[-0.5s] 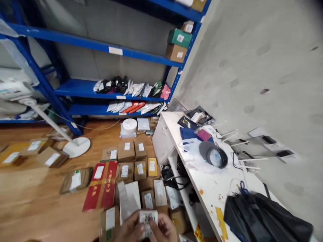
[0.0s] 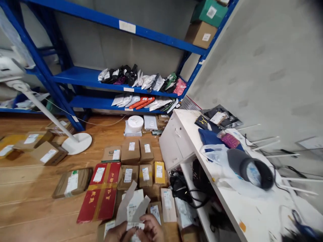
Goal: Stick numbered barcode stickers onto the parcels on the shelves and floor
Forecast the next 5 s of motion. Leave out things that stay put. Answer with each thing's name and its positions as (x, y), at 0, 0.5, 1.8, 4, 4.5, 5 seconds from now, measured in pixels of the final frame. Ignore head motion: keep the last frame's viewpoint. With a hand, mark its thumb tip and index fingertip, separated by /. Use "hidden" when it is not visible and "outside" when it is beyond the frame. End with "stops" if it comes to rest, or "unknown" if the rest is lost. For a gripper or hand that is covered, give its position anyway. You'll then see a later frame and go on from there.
strip of numbered barcode stickers: (141, 220) (131, 193) (133, 184) (106, 194) (104, 201) (103, 201)
barcode sticker 2001: (141, 213) (131, 190) (149, 161) stops
barcode sticker 2003: hidden hidden (135, 180) (105, 187) (102, 192) (104, 191)
barcode sticker 2005: hidden hidden (134, 187) (109, 196) (105, 201) (103, 204)

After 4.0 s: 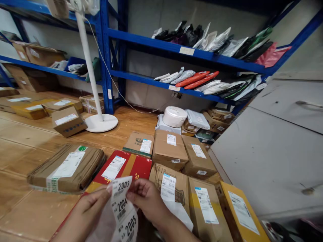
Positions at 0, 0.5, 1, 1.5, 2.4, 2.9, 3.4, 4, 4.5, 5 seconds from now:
strip of numbered barcode stickers: (121, 214) (109, 240) (104, 237) (105, 234) (117, 193) (118, 190) (114, 184) stops
barcode sticker 2003: (122, 186) (116, 192) (119, 193) (121, 192) (140, 157) (138, 161) (141, 153) stops
barcode sticker 2005: (128, 227) outside outside (106, 235) hidden hidden hidden hidden hidden hidden
left hand: (115, 189)/(116, 194) (114, 204)/(125, 198) (115, 196)/(110, 206) (118, 191)/(115, 201) (109, 178)/(111, 178) (105, 184)/(106, 184) stops
right hand: (121, 200)/(127, 190) (111, 205)/(120, 187) (117, 200)/(123, 195) (121, 191)/(122, 189) (141, 153)/(141, 156) (138, 157)/(139, 158) (139, 152)/(140, 152) (139, 153)/(139, 155) (141, 152)/(146, 148) (139, 152)/(142, 150)

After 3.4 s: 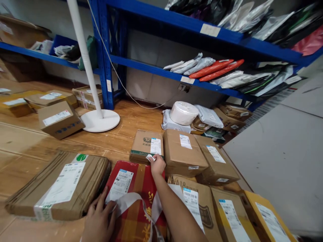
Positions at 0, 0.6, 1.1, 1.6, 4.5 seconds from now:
strip of numbered barcode stickers: (126, 205) (125, 206) (123, 206) (125, 207) outside
left hand: (113, 208)/(114, 206) (113, 207)/(114, 206) (113, 207)/(115, 206) (113, 206)/(115, 206) outside
right hand: (151, 158)/(152, 159) (150, 160)/(151, 162) (152, 158)/(157, 153) (152, 159)/(154, 156) outside

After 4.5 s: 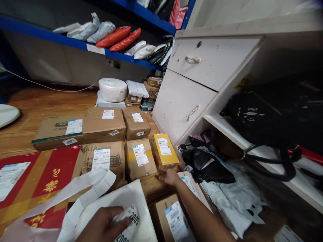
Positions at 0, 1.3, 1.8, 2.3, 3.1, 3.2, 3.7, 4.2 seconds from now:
strip of numbered barcode stickers: (125, 225) (128, 238) (125, 241) (120, 241) (57, 211) (58, 216) (67, 220) outside
barcode sticker 2005: (131, 218) (152, 184) (151, 172) hidden hidden hidden hidden hidden
left hand: (132, 216)/(126, 229) outside/(123, 223) outside/(121, 233) outside/(118, 233) (63, 168)/(72, 169) (70, 173)/(75, 178) (77, 172)/(94, 170) (85, 195)/(74, 202)
right hand: (161, 179)/(160, 173) (153, 178)/(154, 180) (153, 174)/(151, 173) (152, 166)/(150, 164) (115, 196)/(123, 201) (110, 194)/(120, 202) (88, 177)/(99, 174) (75, 211)/(90, 200)

